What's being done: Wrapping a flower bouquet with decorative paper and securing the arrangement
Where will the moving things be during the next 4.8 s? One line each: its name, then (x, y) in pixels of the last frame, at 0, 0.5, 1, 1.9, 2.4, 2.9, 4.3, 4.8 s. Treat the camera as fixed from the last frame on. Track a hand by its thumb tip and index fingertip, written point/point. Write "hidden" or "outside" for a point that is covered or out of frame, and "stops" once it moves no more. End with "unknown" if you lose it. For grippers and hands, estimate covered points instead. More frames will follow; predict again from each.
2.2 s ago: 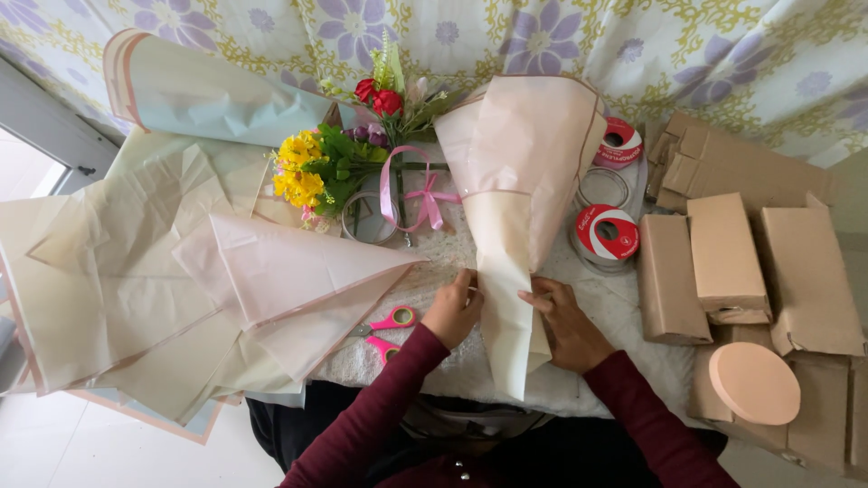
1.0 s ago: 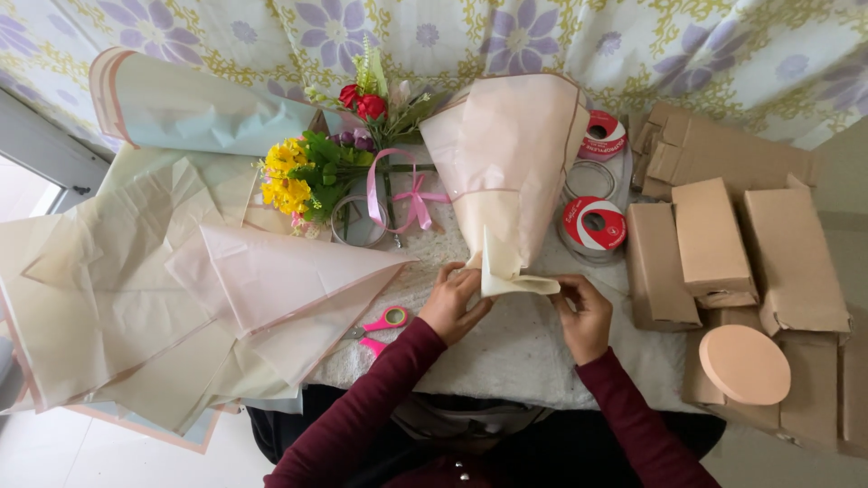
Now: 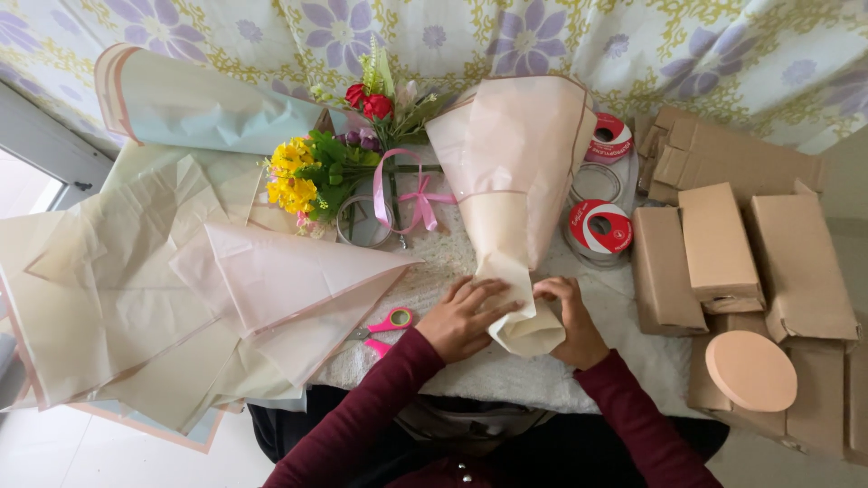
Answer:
bouquet wrapped in pink and cream paper: (505, 192) (505, 196) (507, 194) (513, 172) (523, 161) (501, 161) (495, 155) (497, 155)
left hand: (497, 330)/(520, 305) (480, 304)/(493, 279) (499, 198)/(472, 201) (499, 192)/(480, 166) (500, 185)/(490, 162) (488, 173)/(475, 161) (484, 171)/(451, 153) (485, 174)/(455, 155)
right hand: (519, 333)/(536, 286) (533, 325)/(520, 306) (519, 204)/(560, 187) (547, 190)/(567, 176) (554, 173)/(578, 169) (541, 187)/(563, 168) (524, 193)/(543, 175) (525, 195)/(542, 177)

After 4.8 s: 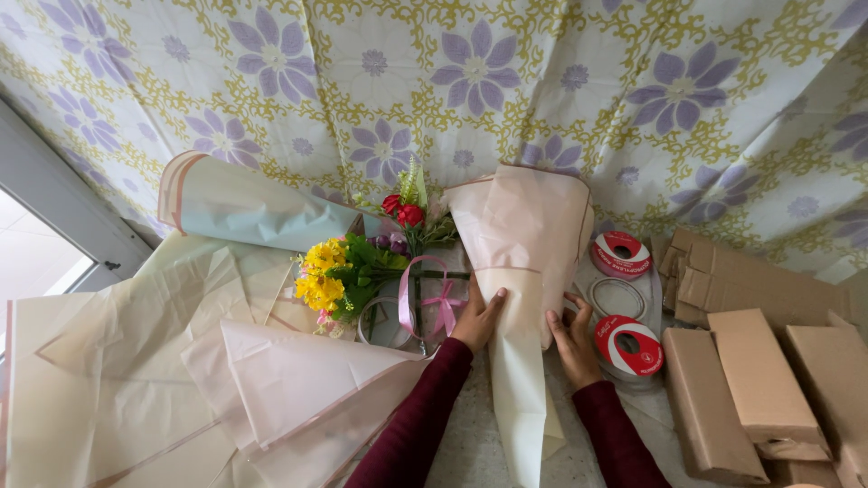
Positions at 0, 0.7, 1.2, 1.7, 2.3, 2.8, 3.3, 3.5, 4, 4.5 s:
left hand: (508, 286)/(477, 264) (507, 286)/(478, 264) (505, 287)/(468, 262) (505, 289)/(473, 262) (518, 323)/(481, 263) (517, 322)/(524, 293) (519, 321)/(527, 292) (517, 316)/(527, 290) stops
right hand: (548, 309)/(564, 291) (548, 308)/(565, 291) (550, 314)/(560, 284) (545, 315)/(561, 286) (526, 329)/(548, 298) (539, 338)/(552, 300) (551, 333)/(546, 330) (525, 336)/(530, 324) (501, 398)/(493, 375) (494, 414)/(484, 387)

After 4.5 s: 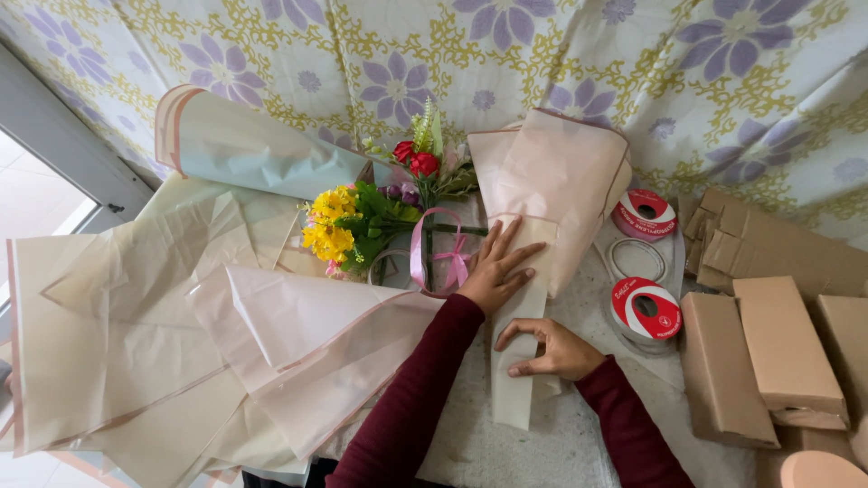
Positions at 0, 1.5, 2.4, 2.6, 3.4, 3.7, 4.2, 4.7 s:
right hand: (506, 373)/(497, 346) (507, 360)/(496, 332) (507, 361)/(495, 334) (507, 361)/(495, 335) (506, 360)/(495, 333) (506, 360)/(495, 334) (504, 361)/(494, 336) (522, 354)/(509, 332)

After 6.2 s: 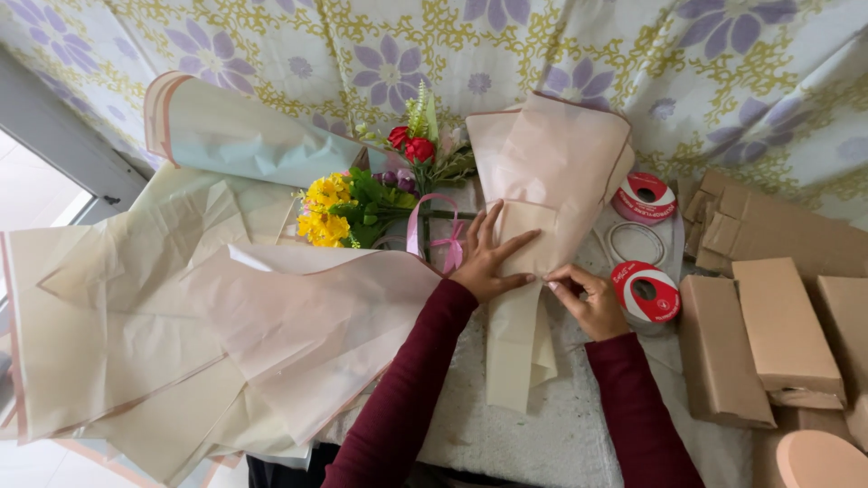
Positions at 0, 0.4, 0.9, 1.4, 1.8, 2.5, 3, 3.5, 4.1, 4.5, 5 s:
left hand: (538, 280)/(541, 230) (534, 280)/(537, 231) (534, 282)/(538, 232) (536, 275)/(542, 236) (537, 277)/(546, 240) (536, 279)/(538, 239) (536, 284)/(533, 238) (530, 293)/(502, 209) (508, 259)/(479, 210) (509, 254)/(482, 218) (515, 274)/(483, 212)
right hand: (550, 283)/(542, 276) (561, 274)/(562, 254) (561, 277)/(555, 259) (560, 273)/(552, 258) (560, 274)/(551, 259) (564, 274)/(556, 245) (548, 271)/(540, 246) (543, 281)/(572, 234) (538, 291)/(561, 236) (538, 297)/(558, 240) (536, 304)/(523, 290)

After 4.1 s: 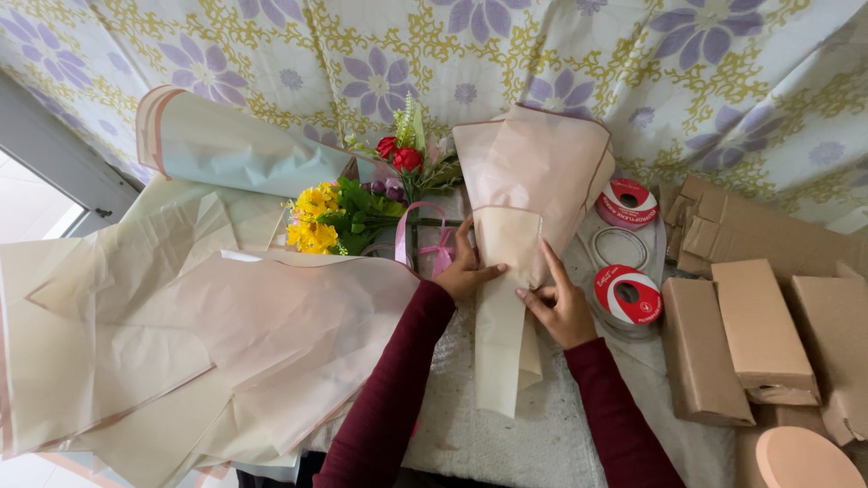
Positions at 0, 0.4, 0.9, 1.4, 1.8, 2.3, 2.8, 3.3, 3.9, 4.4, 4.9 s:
left hand: (495, 262)/(466, 215) (496, 257)/(469, 224) (502, 277)/(470, 217) (499, 285)/(481, 220) (495, 280)/(479, 223) (498, 276)/(480, 224) (501, 286)/(479, 256) (519, 304)/(490, 274) (518, 291)/(492, 260) (512, 277)/(494, 251) (512, 293)/(497, 243)
right hand: (524, 292)/(545, 238) (523, 298)/(542, 242) (522, 305)/(509, 291) (526, 303)/(505, 293) (528, 302)/(507, 289) (523, 302)/(506, 291) (524, 300)/(508, 289) (520, 304)/(505, 291) (533, 303)/(527, 291) (540, 298)/(542, 287) (537, 301)/(546, 289)

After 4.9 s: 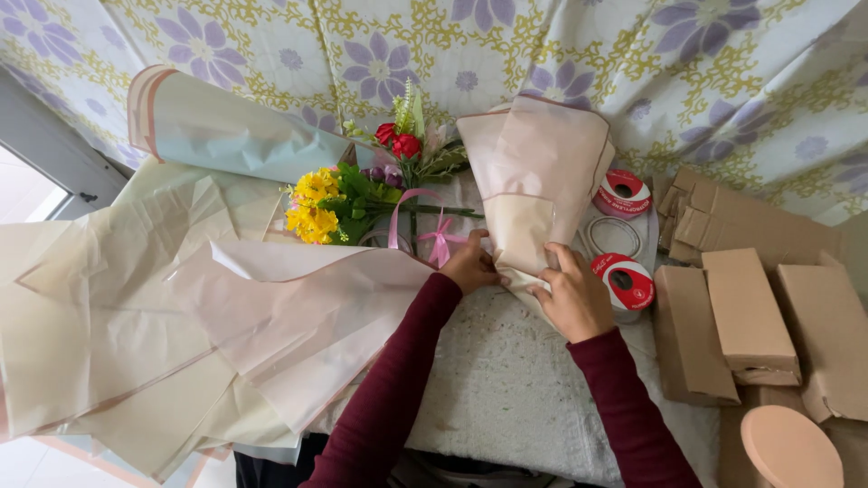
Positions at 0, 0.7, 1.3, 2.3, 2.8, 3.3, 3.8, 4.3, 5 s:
left hand: (508, 286)/(492, 236) (498, 270)/(488, 251) (518, 280)/(527, 212) (519, 286)/(525, 216) (505, 242)/(493, 236) (524, 238)/(490, 214) (509, 238)/(477, 218) (528, 293)/(493, 206) (519, 276)/(493, 202)
right hand: (533, 294)/(542, 283) (540, 288)/(547, 286) (541, 284)/(546, 258) (556, 332)/(560, 298) (514, 309)/(502, 292) (504, 306)/(493, 292) (503, 299)/(493, 288) (549, 278)/(544, 292) (527, 298)/(528, 292)

